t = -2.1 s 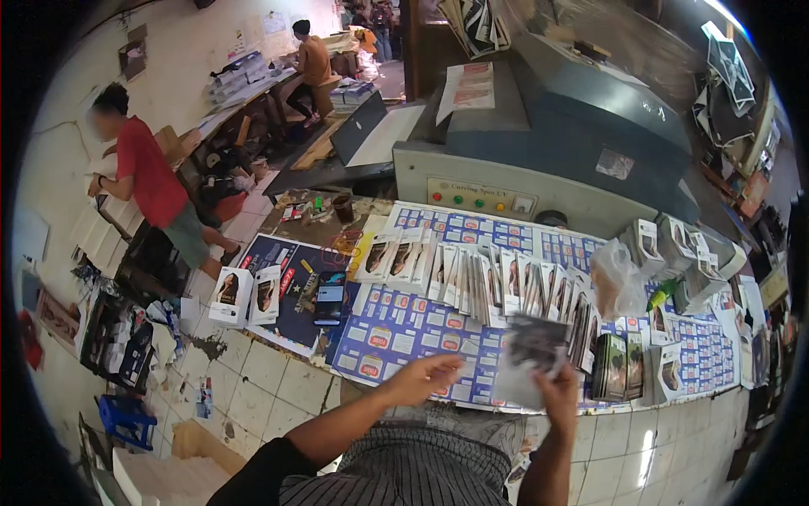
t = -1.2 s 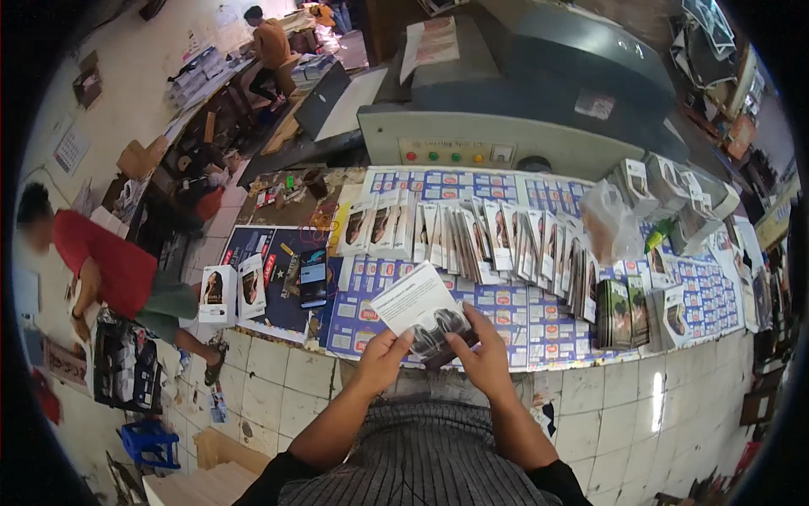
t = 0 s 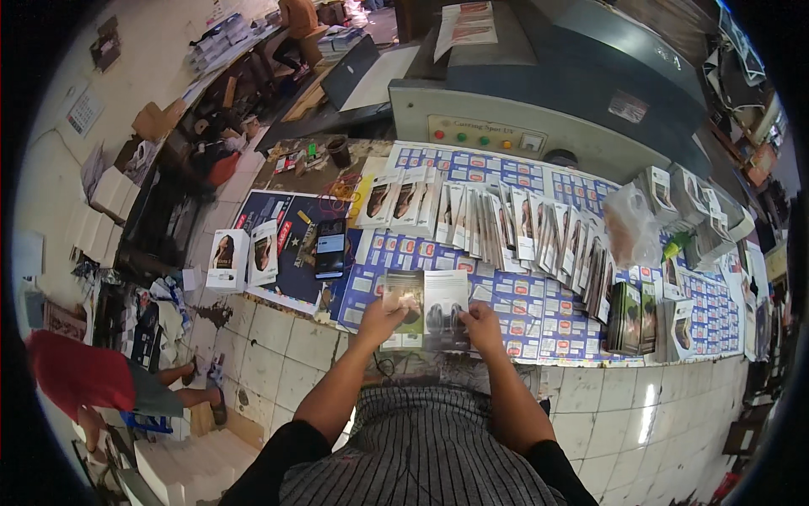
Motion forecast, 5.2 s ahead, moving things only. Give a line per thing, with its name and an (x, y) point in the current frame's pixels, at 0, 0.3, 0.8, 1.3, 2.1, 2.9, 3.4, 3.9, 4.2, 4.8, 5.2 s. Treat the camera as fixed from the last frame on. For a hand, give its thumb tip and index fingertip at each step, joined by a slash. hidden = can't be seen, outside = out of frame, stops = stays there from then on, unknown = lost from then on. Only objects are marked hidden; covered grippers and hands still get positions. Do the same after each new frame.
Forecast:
left hand: (408, 307)/(405, 299) (411, 301)/(404, 278) (436, 324)/(437, 293) (396, 303)/(395, 281) (401, 330)/(403, 286) (400, 328)/(398, 286) (406, 328)/(406, 286) (402, 331)/(405, 287) unknown
right hand: (462, 308)/(466, 305) (469, 302)/(476, 296) (455, 310)/(454, 294) (425, 316)/(430, 286) unknown

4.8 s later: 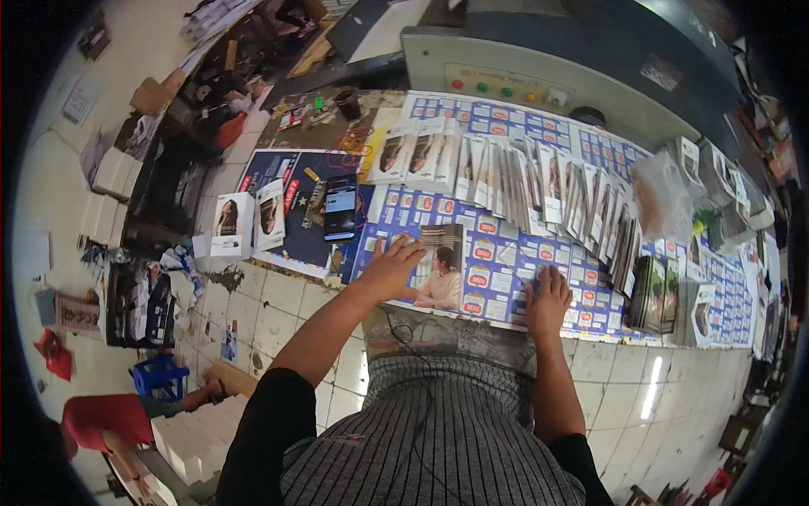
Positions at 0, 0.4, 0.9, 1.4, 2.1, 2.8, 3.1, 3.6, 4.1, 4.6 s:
folded photo brochure: (439, 266) (437, 269) (437, 271) (441, 269) (648, 225) (634, 256) hidden hidden hidden hidden
folded photo brochure: hidden hidden hidden hidden hidden (643, 291) (493, 264) (631, 260) (479, 292) (451, 270)
left hand: (417, 294)/(423, 248) (417, 300)/(433, 254) (418, 296)/(432, 250) (419, 296)/(432, 253) (414, 294)/(409, 249) (424, 271)/(422, 241) (459, 267)/(464, 250) (448, 270)/(453, 256) (455, 262)/(498, 261) (421, 238)/(477, 245)
right hand: (528, 284)/(547, 264) (485, 281)/(485, 256) (482, 246)/(481, 230) (521, 280)/(530, 260) (632, 258)/(646, 240) (636, 322)/(649, 310) (529, 286)/(530, 280) (626, 303)/(626, 292) (496, 350)/(500, 340) (644, 322)/(655, 311)

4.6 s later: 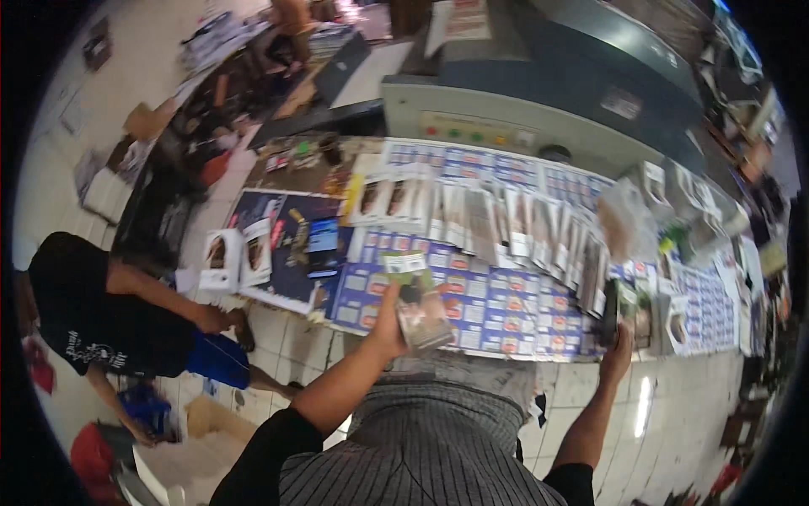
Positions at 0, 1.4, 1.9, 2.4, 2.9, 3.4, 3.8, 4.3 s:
folded photo brochure: (418, 301) (440, 300) (425, 298) (424, 306) (434, 304) (432, 302) (415, 303) (411, 301)
left hand: (389, 273)/(441, 277) (428, 311)/(440, 311) (415, 307)/(427, 307) (395, 300)/(417, 294) (399, 297)/(398, 269) (431, 318)/(433, 291) (392, 303)/(395, 284) (391, 302)/(394, 282)
right hand: (614, 332)/(623, 320) (447, 322)/(463, 288) (446, 318)/(457, 295) (446, 306)/(446, 304) (469, 305)/(474, 300) (450, 311)/(450, 298) (424, 312)/(429, 287) (405, 312)/(408, 286)

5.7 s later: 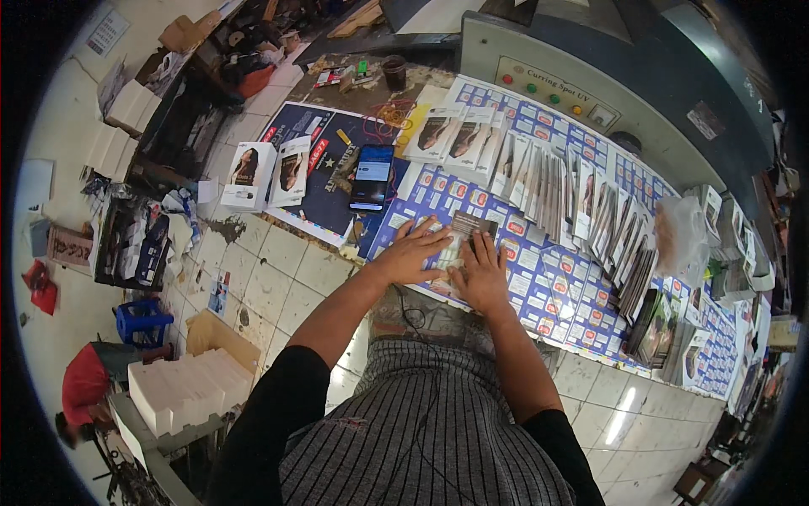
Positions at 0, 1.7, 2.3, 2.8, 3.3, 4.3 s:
folded photo brochure: (463, 257) (458, 253) (458, 255) (459, 253) (458, 254) (627, 234)
right hand: (452, 266)/(465, 237) (545, 291)/(567, 273) (513, 256)/(516, 232) (505, 268)/(500, 248) (530, 284)/(545, 261) (626, 245)/(638, 232)

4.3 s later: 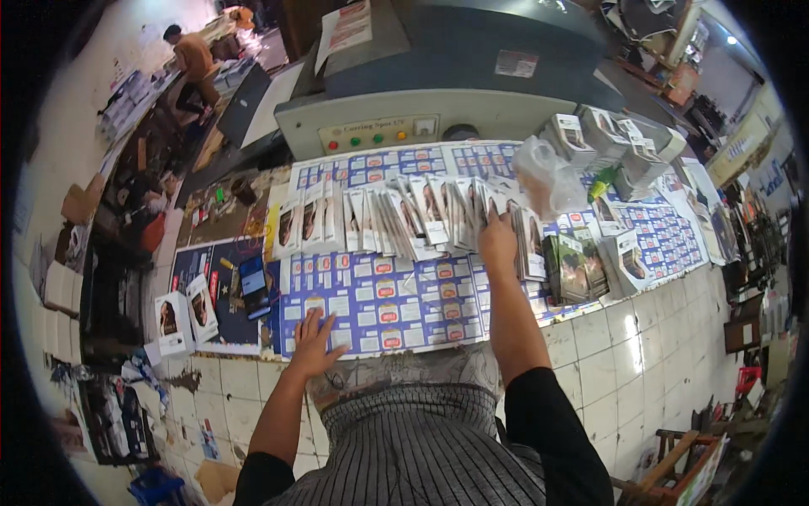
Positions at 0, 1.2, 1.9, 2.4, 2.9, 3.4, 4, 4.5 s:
folded photo brochure: hidden (427, 288) (377, 306) (366, 307) (373, 311) (382, 308) (366, 308) (358, 314)
left hand: (349, 345)/(334, 312) (390, 323)/(393, 307) (356, 320)/(361, 310) (345, 317)/(358, 312) (345, 315)/(340, 307) (375, 322)/(376, 298) (373, 333)/(360, 298) (338, 323)/(335, 300)
right hand: (495, 221)/(500, 202) (436, 300)/(441, 291) (393, 306)/(403, 281) (380, 325)/(385, 295) (401, 310)/(405, 300) (409, 305)/(417, 293) (376, 316)/(373, 295) (364, 325)/(359, 296)

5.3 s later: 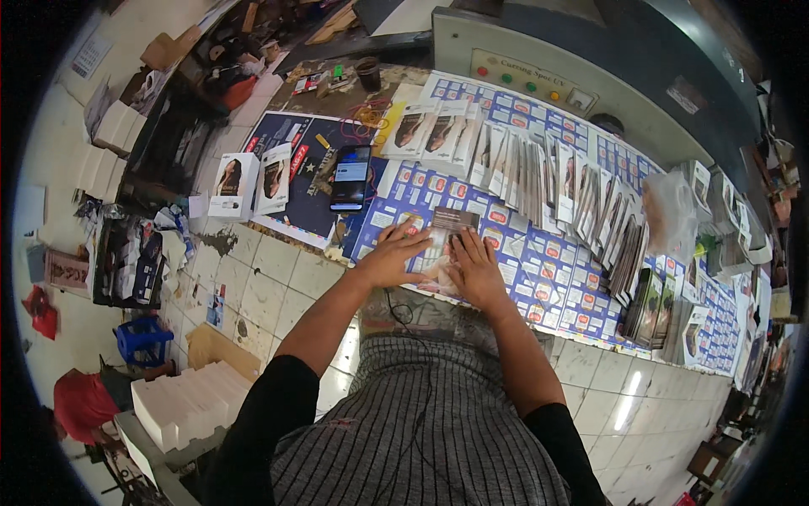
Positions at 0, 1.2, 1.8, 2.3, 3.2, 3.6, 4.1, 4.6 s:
folded photo brochure: (445, 252) (445, 251) (443, 254) (441, 250) (437, 243) (641, 260) (631, 273) hidden
folded photo brochure: hidden hidden hidden hidden hidden hidden (646, 303) (566, 266)
right hand: (448, 265)/(457, 236) (523, 285)/(543, 263) (492, 253)/(499, 229) (496, 235)/(504, 210) (447, 268)/(458, 258) (632, 275)/(649, 260) (629, 298)/(643, 306) (593, 292)/(594, 280)

